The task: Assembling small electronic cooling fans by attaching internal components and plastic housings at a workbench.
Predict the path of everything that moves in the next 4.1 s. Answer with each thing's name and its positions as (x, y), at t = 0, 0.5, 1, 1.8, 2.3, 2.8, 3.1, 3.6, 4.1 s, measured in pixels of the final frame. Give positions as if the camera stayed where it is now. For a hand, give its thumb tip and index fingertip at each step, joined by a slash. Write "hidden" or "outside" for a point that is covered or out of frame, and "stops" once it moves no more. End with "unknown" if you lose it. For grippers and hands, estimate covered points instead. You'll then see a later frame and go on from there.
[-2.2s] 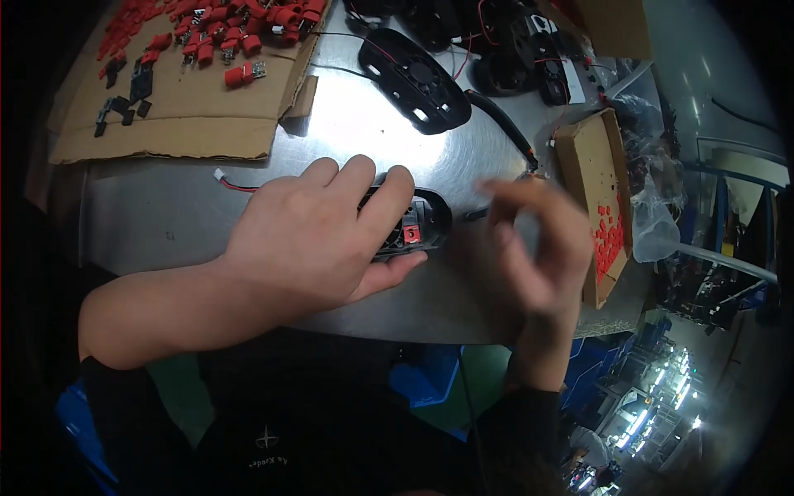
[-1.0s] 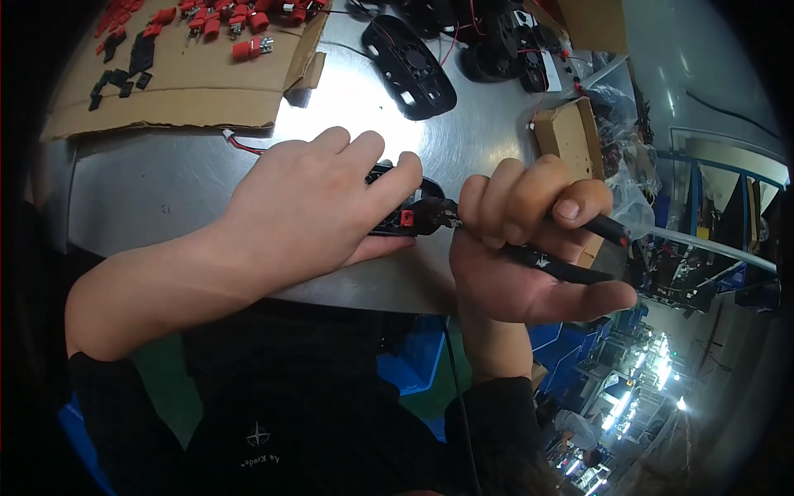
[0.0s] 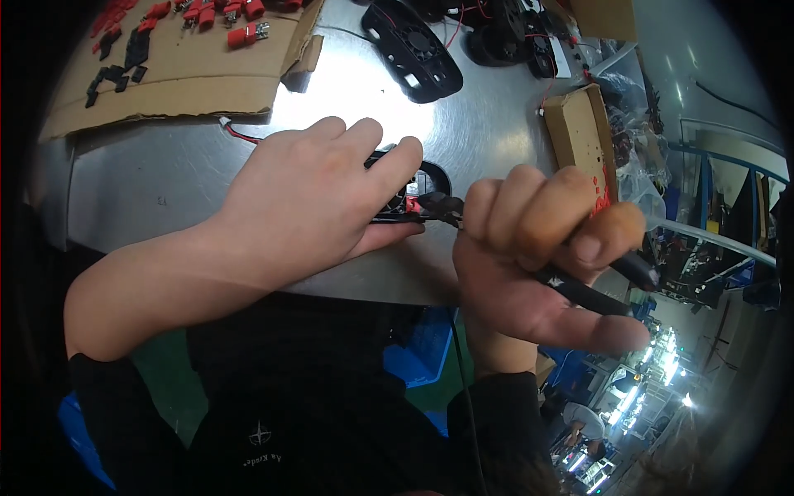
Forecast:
black fan housing with red plug: (390, 191) (392, 189) (390, 184) (405, 187) (417, 188) (404, 205) (406, 196) stops
black-handled cutting pliers: (540, 248) (595, 233) (506, 204) (432, 212) (507, 203) (525, 219) (553, 250) (521, 218) (524, 217)
right hand: (649, 370)/(581, 253) (700, 364)/(687, 173) (695, 259)/(527, 105) (632, 355)/(490, 96) (674, 228)/(536, 171) (664, 222)/(545, 196) (657, 311)/(608, 246) (655, 224)/(571, 189) (694, 294)/(564, 160)

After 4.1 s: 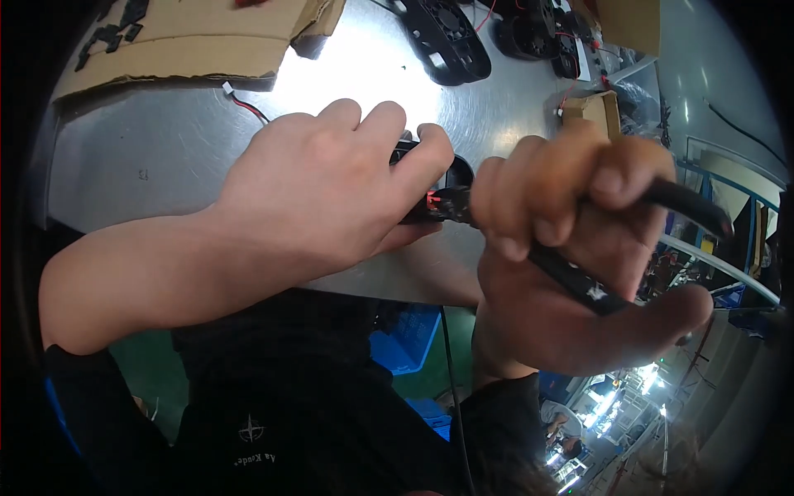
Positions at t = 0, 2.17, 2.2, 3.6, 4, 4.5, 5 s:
black fan housing with red plug: (419, 184) (418, 197) (417, 197) (469, 82) (489, 117) (490, 151) (481, 138)
black-handled cutting pliers: (571, 236) (582, 193) (582, 192) (503, 113) (527, 119) stops
left hand: (391, 222)/(426, 138) (375, 226)/(422, 153) (376, 226)/(422, 152) (516, 69)/(485, 81) (517, 114)/(493, 51) (502, 194)/(508, 79) (485, 169)/(506, 76)
right hand: (715, 334)/(624, 182) (687, 212)/(594, 212) (689, 213)/(595, 212) (447, 147)/(534, 55) (491, 166)/(508, 157) (478, 195)/(493, 196) (472, 181)/(485, 181)

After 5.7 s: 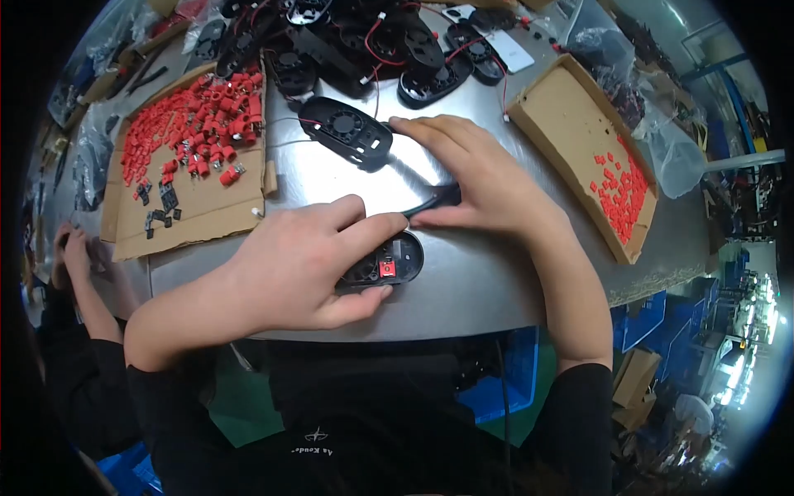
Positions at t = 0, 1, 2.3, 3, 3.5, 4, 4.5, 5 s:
black fan housing with red plug: (370, 262) (401, 258) (402, 260) (405, 270) (384, 269) (391, 252) (394, 255) (395, 273)
black-handled cutting pliers: (437, 192) (485, 253) (406, 300) (421, 299) (447, 302) (508, 218) (448, 238) (462, 236)
left hand: (374, 291)/(395, 228) (394, 292)/(398, 228) (388, 290)/(389, 247) (384, 289)/(381, 241) (383, 270)/(380, 225) (398, 280)/(372, 229) (386, 277)/(379, 243) (393, 282)/(382, 230)
right hand: (422, 220)/(403, 121) (594, 317)/(458, 114) (372, 487)/(341, 197) (392, 387)/(340, 282) (477, 301)/(381, 314) (684, 276)/(437, 153) (580, 323)/(381, 202) (568, 221)/(398, 239)

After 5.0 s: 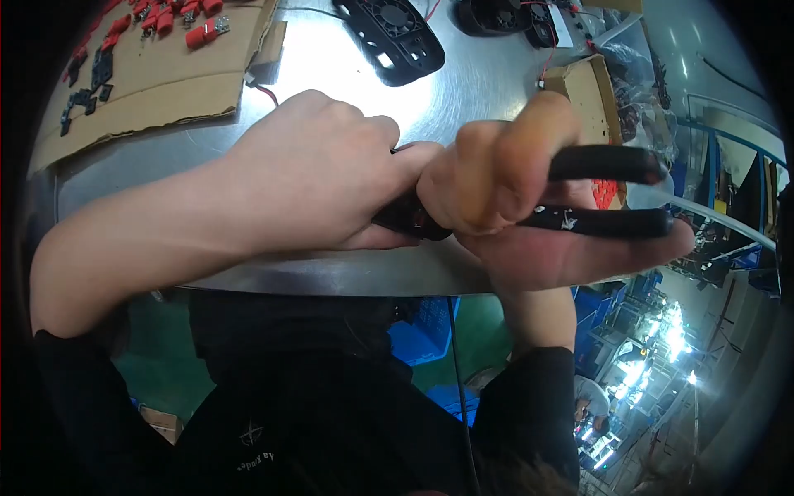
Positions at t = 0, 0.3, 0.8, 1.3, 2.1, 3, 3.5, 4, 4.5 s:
black fan housing with red plug: (402, 213) (405, 222) (420, 200) (431, 197) (438, 201) (421, 185) (419, 187) (425, 193) (405, 193)
black-handled cutting pliers: (558, 205) (590, 218) (592, 194) (562, 188) (551, 213) (562, 223) (551, 224) (550, 279) (569, 219)
left hand: (395, 224)/(398, 155) (395, 242)/(400, 173) (392, 232)/(408, 160) (371, 214)/(398, 158) (374, 198)/(394, 147) (391, 219)/(403, 147) (384, 222)/(403, 148) (396, 227)/(410, 152) (380, 227)/(396, 154)
right hand: (703, 252)/(532, 192) (690, 219)/(553, 249) (719, 275)/(634, 132) (714, 272)/(581, 96) (659, 378)/(588, 123) (651, 376)/(632, 167) (623, 392)/(608, 181) (550, 377)/(507, 263) (678, 331)/(597, 133)

